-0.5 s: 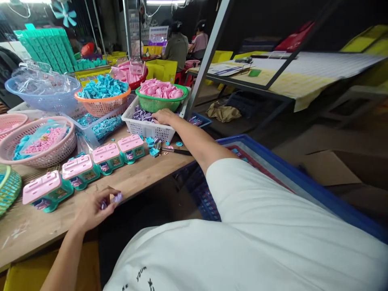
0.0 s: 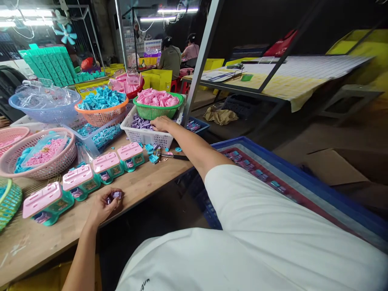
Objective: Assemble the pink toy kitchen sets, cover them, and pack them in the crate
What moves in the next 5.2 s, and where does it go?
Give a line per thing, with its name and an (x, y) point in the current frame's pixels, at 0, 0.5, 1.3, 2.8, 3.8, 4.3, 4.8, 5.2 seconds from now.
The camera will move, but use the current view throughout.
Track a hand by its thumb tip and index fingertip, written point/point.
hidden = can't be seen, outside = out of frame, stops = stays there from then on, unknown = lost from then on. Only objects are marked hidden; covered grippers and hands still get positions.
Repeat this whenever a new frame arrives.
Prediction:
small purple toy part: hidden hidden hidden (149, 167) (138, 144) (131, 141) (133, 143) (135, 145)
left hand: (119, 198)/(121, 194) (119, 194)/(121, 191) (121, 194)/(121, 192) (120, 190)/(115, 182) (144, 143)/(137, 145) (136, 142)/(127, 144) (137, 144)/(128, 146) (131, 155)/(128, 150)
right hand: (154, 128)/(152, 127) (153, 129)/(151, 127) (153, 128)/(152, 127) (150, 170)/(145, 165) (140, 142)/(136, 142) (129, 139)/(127, 141) (130, 141)/(126, 144) (139, 168)/(138, 163)

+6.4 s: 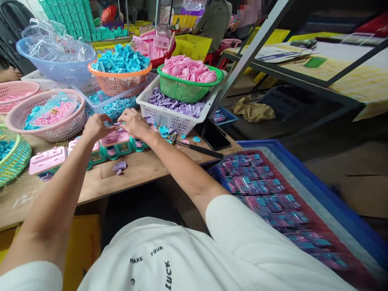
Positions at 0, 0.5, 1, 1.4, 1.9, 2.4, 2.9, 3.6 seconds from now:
small purple toy part: hidden (118, 164) (80, 134) (85, 140) (82, 139) (89, 140) stops
small purple toy part: hidden hidden (101, 174) (101, 174) (101, 174) (98, 177) (102, 177) (49, 149)
right hand: (120, 127)/(118, 127) (118, 166)/(114, 163) (82, 140)/(83, 140) (89, 138)/(90, 139) (86, 136)/(87, 139) (99, 178)/(97, 172) (105, 174)/(104, 177) (55, 149)/(56, 150)

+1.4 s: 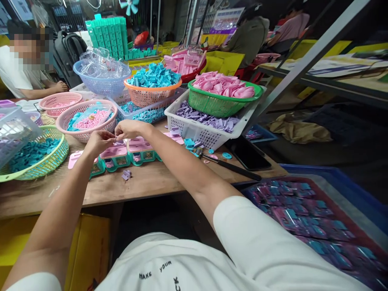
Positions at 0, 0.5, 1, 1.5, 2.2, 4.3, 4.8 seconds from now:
small purple toy part: (126, 175) (126, 175) (123, 178) (127, 178) (87, 147) hidden hidden
left hand: (122, 141)/(115, 140) (121, 143)/(114, 142) (119, 176)/(120, 172) (126, 180)/(126, 179) (91, 149)/(87, 149) (135, 71)/(135, 70) (127, 60)/(131, 68)
right hand: (119, 140)/(120, 141) (117, 139)/(117, 141) (123, 178)/(122, 173) (129, 176)/(128, 178) (91, 147)/(91, 148) (152, 79)/(147, 76) (151, 77)/(149, 78)

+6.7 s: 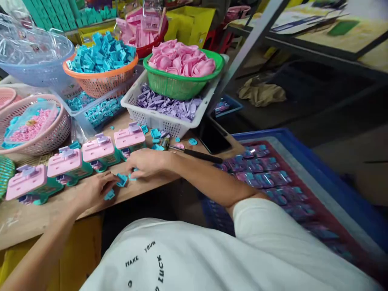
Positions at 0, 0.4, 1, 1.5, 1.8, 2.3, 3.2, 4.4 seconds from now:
small blue toy sink: (132, 176) (145, 167) (132, 148) (120, 127) (119, 128) (124, 127) (127, 127) hidden
small blue toy sink: hidden (114, 171) (114, 171) (114, 171) (114, 171) (114, 171) (114, 171) (88, 140)
small blue toy sink: (109, 195) (110, 187) stops
left hand: (116, 182)/(121, 183) (110, 180)/(115, 171) (128, 149)/(126, 143) (119, 129)/(116, 128) (121, 130)/(115, 127) (126, 131)/(120, 127) (124, 133)/(119, 128) (82, 140)/(83, 138)
right hand: (131, 174)/(134, 173) (148, 168)/(143, 161) (131, 155)/(127, 139) (118, 130)/(118, 127) (119, 130)/(121, 127) (126, 130)/(130, 130) (127, 132)/(129, 130) (86, 137)/(92, 138)

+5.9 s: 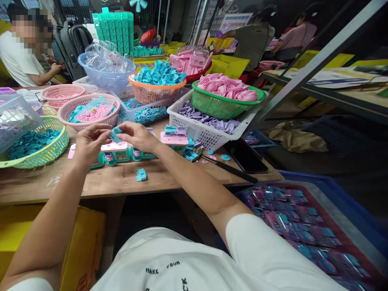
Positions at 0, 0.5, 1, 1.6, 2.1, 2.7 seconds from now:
small blue toy sink: (116, 133) (107, 133) stops
small blue toy sink: (141, 175) (141, 175) (141, 175) (140, 175) (71, 142) (79, 146)
left hand: (114, 132)/(111, 130) (108, 139)/(102, 137) (104, 138)/(102, 136) (139, 180)/(137, 176) (80, 149)/(75, 141) unknown
right hand: (116, 136)/(113, 134) (109, 135)/(111, 137) (108, 135)/(108, 135) (135, 181)/(135, 174) (77, 146)/(74, 141) (81, 144)/(80, 141)

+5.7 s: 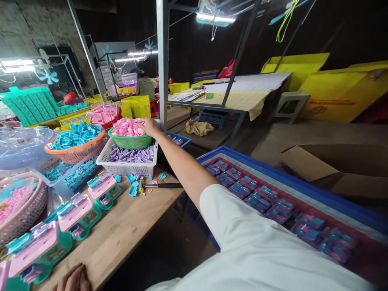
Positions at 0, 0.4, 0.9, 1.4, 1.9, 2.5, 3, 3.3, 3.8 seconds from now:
bunch of pink toy plates: hidden (141, 123) (113, 218) (114, 215) (109, 219) (107, 216) (115, 215) stops
right hand: (136, 124)/(136, 124) (136, 122)/(134, 128) (119, 228)/(108, 216) (119, 218)/(115, 215) (117, 224)/(112, 222) (111, 223)/(111, 219) (127, 181)/(126, 178) (115, 240)/(109, 240) (129, 222)/(124, 224)

